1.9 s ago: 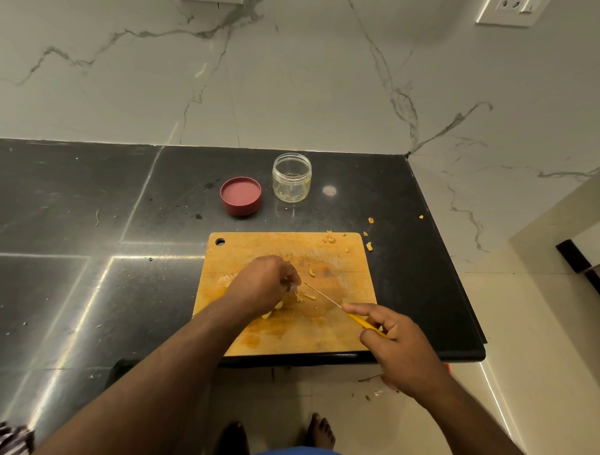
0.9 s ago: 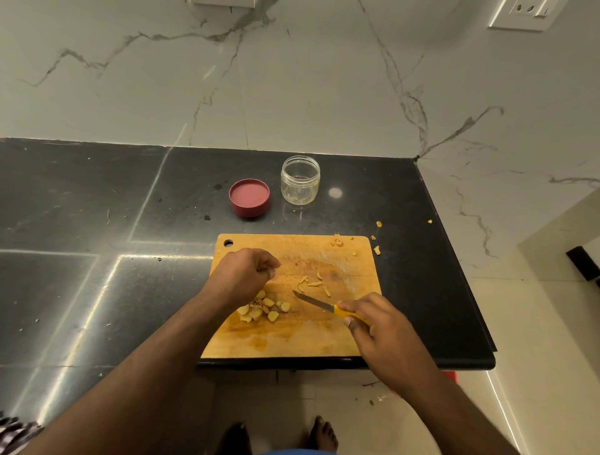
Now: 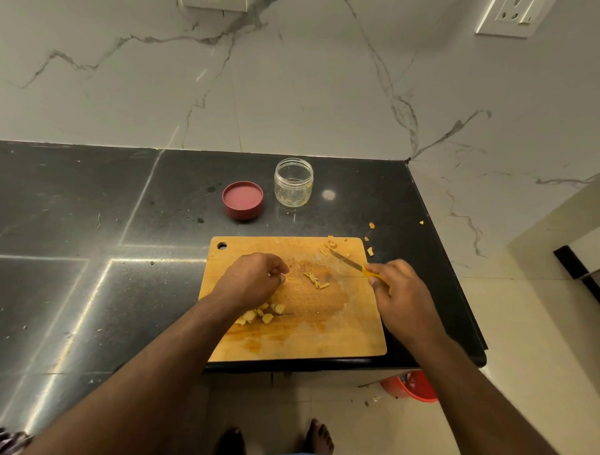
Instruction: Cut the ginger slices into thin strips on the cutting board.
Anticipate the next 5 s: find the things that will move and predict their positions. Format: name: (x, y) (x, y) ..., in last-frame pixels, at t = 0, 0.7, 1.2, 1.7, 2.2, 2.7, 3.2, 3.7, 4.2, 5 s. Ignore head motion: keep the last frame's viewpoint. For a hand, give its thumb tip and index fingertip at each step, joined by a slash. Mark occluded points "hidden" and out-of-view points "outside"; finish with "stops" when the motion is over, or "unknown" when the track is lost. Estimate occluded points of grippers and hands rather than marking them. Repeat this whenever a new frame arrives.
yellow-handled knife: (361, 268) (346, 278) (340, 292) (322, 320) (339, 314) (332, 315) (312, 308) (305, 308) (310, 307) (312, 310)
left hand: (281, 272)/(288, 266) (248, 269)/(256, 265) (262, 292)/(267, 286) (263, 287)/(265, 286) (288, 282)/(294, 279) (289, 283)/(288, 276) stops
right hand: (373, 279)/(368, 264) (363, 286)/(355, 273) (349, 305)/(349, 291) (332, 334)/(326, 322) (351, 330)/(342, 314) (340, 331)/(332, 300) (317, 325)/(311, 292) (314, 337)/(306, 300) (317, 329)/(311, 293) (323, 339)/(310, 305)

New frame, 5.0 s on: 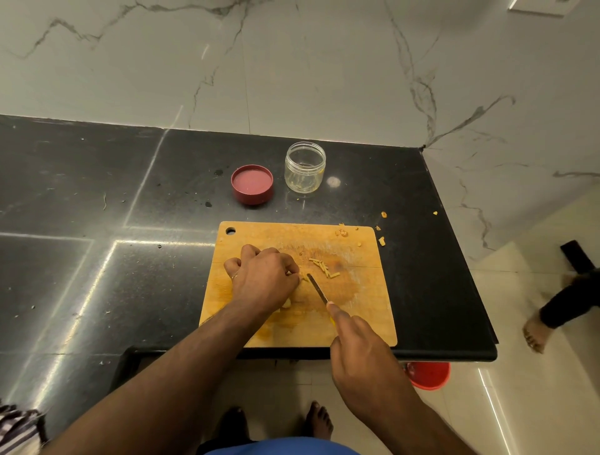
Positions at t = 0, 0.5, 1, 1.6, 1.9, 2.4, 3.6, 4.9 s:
yellow-handled knife: (324, 300) (314, 290) (325, 299) (317, 299) (323, 300) (315, 297) (315, 299) (325, 299)
right hand: (335, 330)/(323, 294) (320, 316)/(312, 282) (334, 324)/(326, 288) (324, 325)/(314, 290) (330, 325)/(323, 288) (323, 317)/(315, 284) (323, 323)/(314, 289) (332, 317)/(324, 284)

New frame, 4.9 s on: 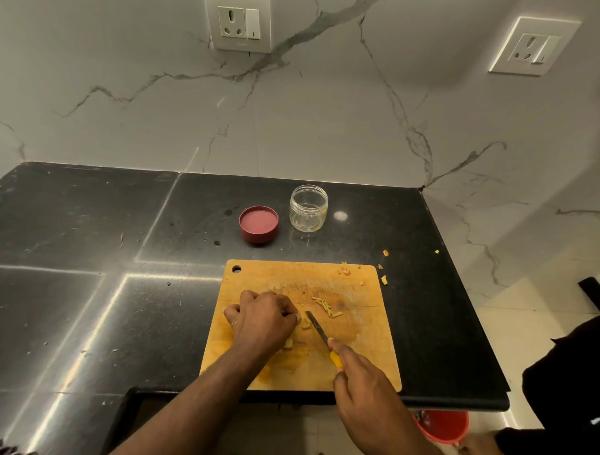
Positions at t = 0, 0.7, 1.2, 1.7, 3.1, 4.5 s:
yellow-handled knife: (325, 340) (318, 343) (313, 343) (345, 344) (334, 343) (332, 342)
ginger slice: hidden hidden hidden hidden (272, 306) (293, 311)
left hand: (297, 307)/(294, 307) (294, 308)/(295, 310) (270, 301)/(282, 294) (266, 304)/(277, 296) (267, 300)/(280, 294) (289, 303)/(300, 295)
right hand: (333, 360)/(325, 325) (326, 368)/(318, 332) (327, 369)/(314, 336) (353, 371)/(339, 342) (342, 364)/(330, 331) (336, 362)/(330, 330)

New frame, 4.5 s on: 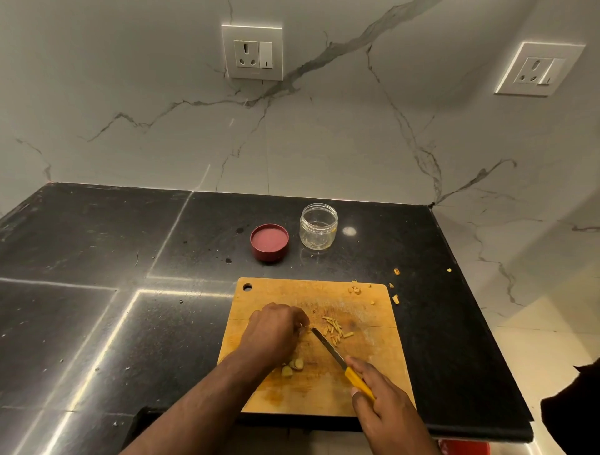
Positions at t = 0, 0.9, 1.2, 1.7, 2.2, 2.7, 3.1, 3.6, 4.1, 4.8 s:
yellow-handled knife: (344, 365) (327, 356) (322, 355) (316, 344) (321, 356) (337, 353) (335, 356) stops
left hand: (300, 322)/(311, 314) (300, 317)/(300, 308) (301, 318)/(300, 311) (300, 317)/(300, 314) (302, 317)/(300, 313) (295, 320)/(298, 314) (294, 318)/(298, 313) (294, 318)/(296, 314) stops
right hand: (349, 386)/(341, 352) (329, 375)/(326, 335) (324, 373)/(321, 332) (321, 368)/(315, 331) (325, 381)/(322, 341) (342, 370)/(335, 334) (342, 370)/(335, 335) (340, 374)/(332, 338) stops

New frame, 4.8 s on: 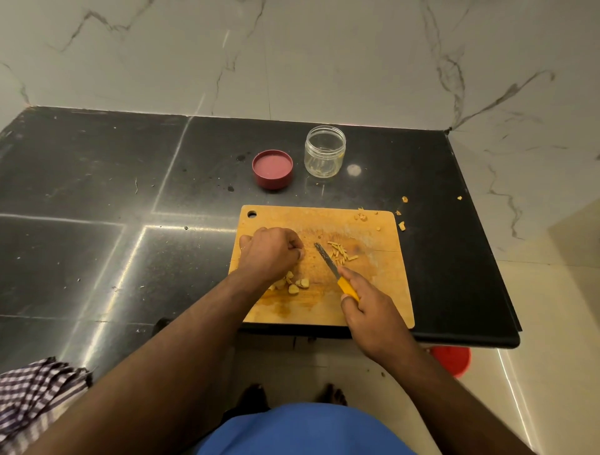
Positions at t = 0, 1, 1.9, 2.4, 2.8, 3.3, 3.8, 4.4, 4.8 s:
ginger slice: (301, 252) (301, 253) (306, 258) (313, 259) (311, 254) (313, 250) stops
left hand: (300, 246)/(301, 243) (296, 246)/(304, 240) (303, 252)/(307, 252) (315, 247)/(310, 243) (308, 245)/(312, 239) stops
right hand: (343, 293)/(338, 262) (343, 292)/(339, 259) (345, 291)/(340, 260) (345, 288)/(340, 258) (344, 288)/(339, 258) (347, 285)/(341, 254) (335, 285)/(331, 251) (342, 296)/(335, 262) (338, 286)/(331, 253)

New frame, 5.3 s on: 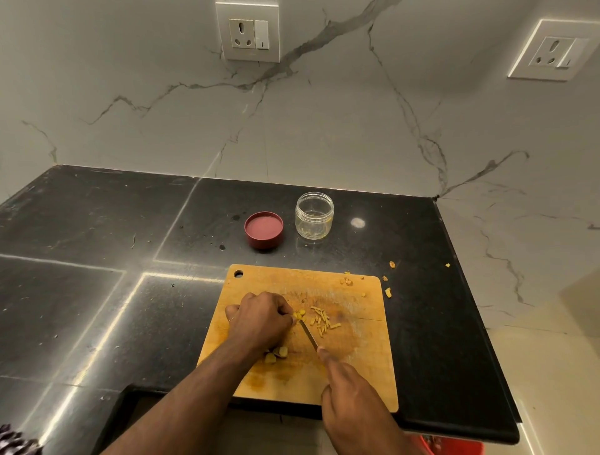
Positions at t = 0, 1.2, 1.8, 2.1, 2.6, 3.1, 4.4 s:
yellow-handled knife: (315, 346) (309, 335) (317, 344) (306, 331) (320, 346) (327, 339) (337, 343)
left hand: (292, 310)/(291, 314) (291, 309)/(290, 313) (292, 310)/(289, 313) (292, 310)/(289, 314) (292, 311)/(289, 314) (277, 304)/(286, 302) (273, 301)/(283, 298)
right hand: (319, 372)/(314, 331) (311, 358)/(306, 320) (319, 362)/(313, 323) (310, 354)/(307, 318) (324, 369)/(317, 331) (328, 361)/(326, 324) (339, 362)/(335, 326)

